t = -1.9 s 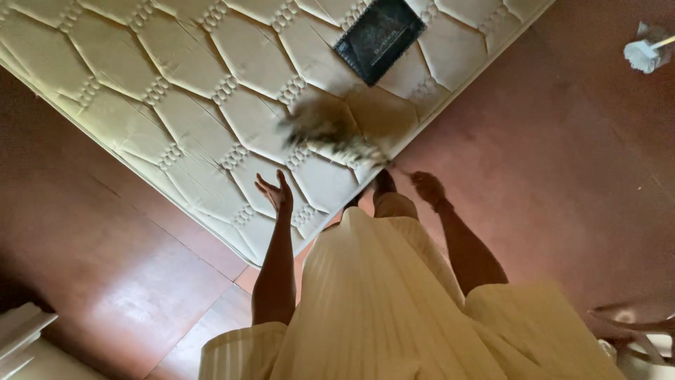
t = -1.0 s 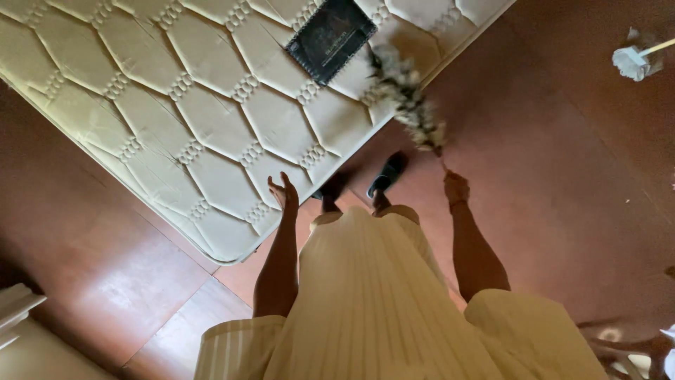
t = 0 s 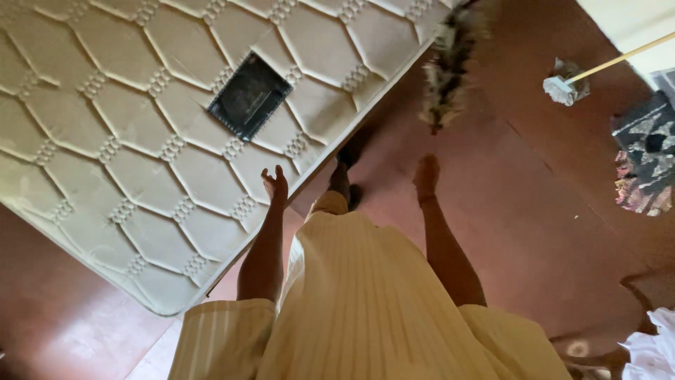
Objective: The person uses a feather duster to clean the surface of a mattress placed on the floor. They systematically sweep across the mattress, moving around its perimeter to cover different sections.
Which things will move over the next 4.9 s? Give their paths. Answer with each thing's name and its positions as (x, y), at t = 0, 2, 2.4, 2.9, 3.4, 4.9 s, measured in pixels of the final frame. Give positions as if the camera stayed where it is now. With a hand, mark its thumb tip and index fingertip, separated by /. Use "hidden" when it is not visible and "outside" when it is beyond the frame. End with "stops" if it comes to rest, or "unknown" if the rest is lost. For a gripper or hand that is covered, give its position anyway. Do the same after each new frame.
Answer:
feather duster: (445, 84) (417, 25) outside outside outside outside
left hand: (277, 164)/(265, 168) (393, 60)/(384, 68) (439, 72)/(423, 60) outside/(403, 4) outside outside
right hand: (422, 161)/(420, 159) (489, 70)/(485, 69) outside outside outside outside

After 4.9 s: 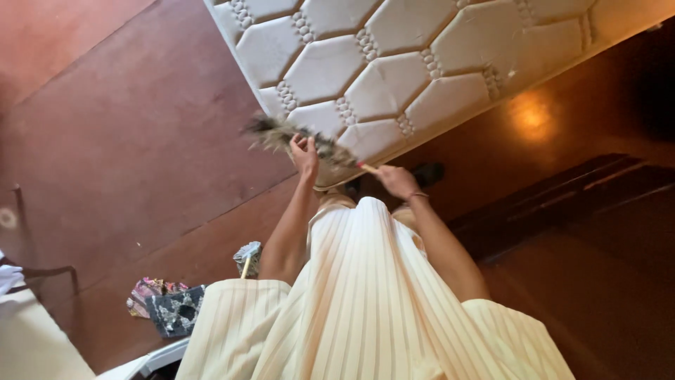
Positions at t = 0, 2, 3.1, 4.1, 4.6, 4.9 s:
feather duster: (322, 148) outside outside outside (331, 15) (562, 1)
left hand: (312, 138)/(298, 134) (336, 125)/(328, 121) (343, 114)/(330, 121) (351, 83)/(339, 85) (357, 90)/(349, 92) (358, 101)/(350, 99)
right hand: (379, 172)/(380, 176) (496, 54)/(484, 59) outside/(487, 7) (348, 8)/(349, 19) (410, 34)/(404, 38) (501, 43)/(500, 50)

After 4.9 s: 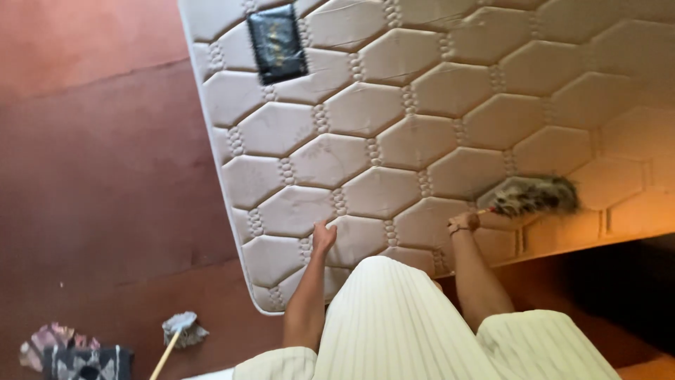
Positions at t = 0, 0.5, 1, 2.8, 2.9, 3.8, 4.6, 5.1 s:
feather duster: (522, 198) (363, 216) (502, 217) (492, 214) (508, 211) (557, 159) outside (593, 160)
left hand: (336, 225)/(330, 217) (346, 220)/(332, 216) (368, 228)/(354, 216) (465, 216)/(453, 206) (466, 207)/(455, 196) (457, 186)/(446, 181) (520, 179)/(510, 169) (526, 184)/(513, 174)
right hand: (470, 212)/(468, 213) (410, 250)/(411, 251) (465, 271)/(457, 271) (528, 268)/(518, 272) (547, 269)/(546, 267) (575, 222)/(565, 229) (651, 244)/(643, 248) (622, 227)/(618, 228)

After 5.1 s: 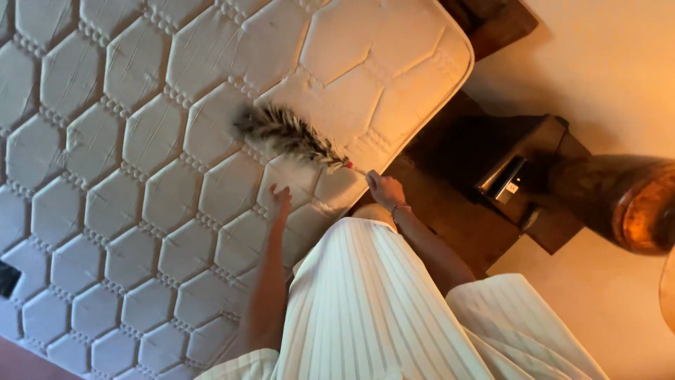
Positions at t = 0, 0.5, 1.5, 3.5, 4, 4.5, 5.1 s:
feather duster: (303, 140) (361, 53) (213, 181) (437, 44) (439, 76) (419, 89) (245, 218)
left hand: (287, 185)/(275, 182) (281, 195)/(272, 196) (259, 205)/(264, 207) (225, 144)/(219, 144) (274, 145)/(266, 134) (287, 166)/(287, 161) (268, 228)/(270, 231)
right hand: (371, 179)/(373, 178) (384, 133)/(381, 134) (287, 179)/(288, 176) (415, 107)/(419, 104) (421, 147)/(424, 145) (421, 160)/(423, 158) (295, 183)/(295, 179)

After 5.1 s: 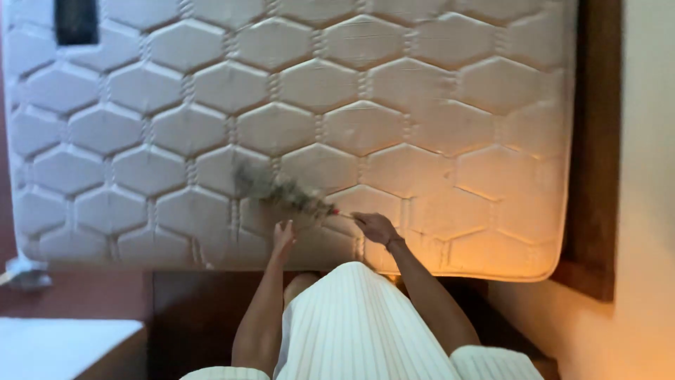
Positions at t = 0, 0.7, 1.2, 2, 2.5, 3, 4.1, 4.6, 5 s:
feather duster: (296, 198) (306, 108) (354, 49) (200, 67) (201, 253) (296, 140) (242, 269) (215, 168) (124, 184)
left hand: (293, 219)/(287, 220) (241, 206)/(235, 208) (239, 198)/(228, 197) (239, 193)/(242, 197) (245, 210)/(245, 214) (228, 255)/(226, 258) (230, 310)/(235, 310) (178, 342)/(187, 339) (159, 331)/(171, 328)
right hand: (358, 217)/(356, 213) (328, 172)/(326, 172) (360, 123)/(361, 124) (260, 103)/(261, 104) (231, 210)/(231, 213) (316, 195)/(313, 191) (290, 251)/(287, 253) (239, 220)/(239, 220) (193, 212)/(185, 209)

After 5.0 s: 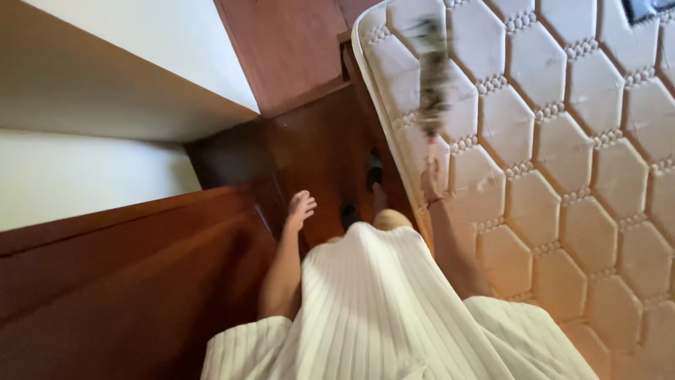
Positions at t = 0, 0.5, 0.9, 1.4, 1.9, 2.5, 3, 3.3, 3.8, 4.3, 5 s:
feather duster: (432, 93) (342, 128) (495, 88) (380, 1) (439, 50) (454, 94) (508, 4) (436, 101) outside (584, 30) (616, 45)
left hand: (307, 190)/(304, 191) (305, 145)/(301, 148) (288, 112)/(286, 117) (250, 47)/(251, 57) outside outside outside outside outside outside outside
right hand: (426, 168)/(425, 160) (392, 137)/(391, 142) (436, 114)/(426, 116) (386, 76)/(391, 82) (396, 79)/(399, 81) (425, 57)/(422, 53) (445, 11)/(440, 10) (435, 65)/(437, 60) outside (525, 9)/(526, 5) (593, 12)/(588, 6)

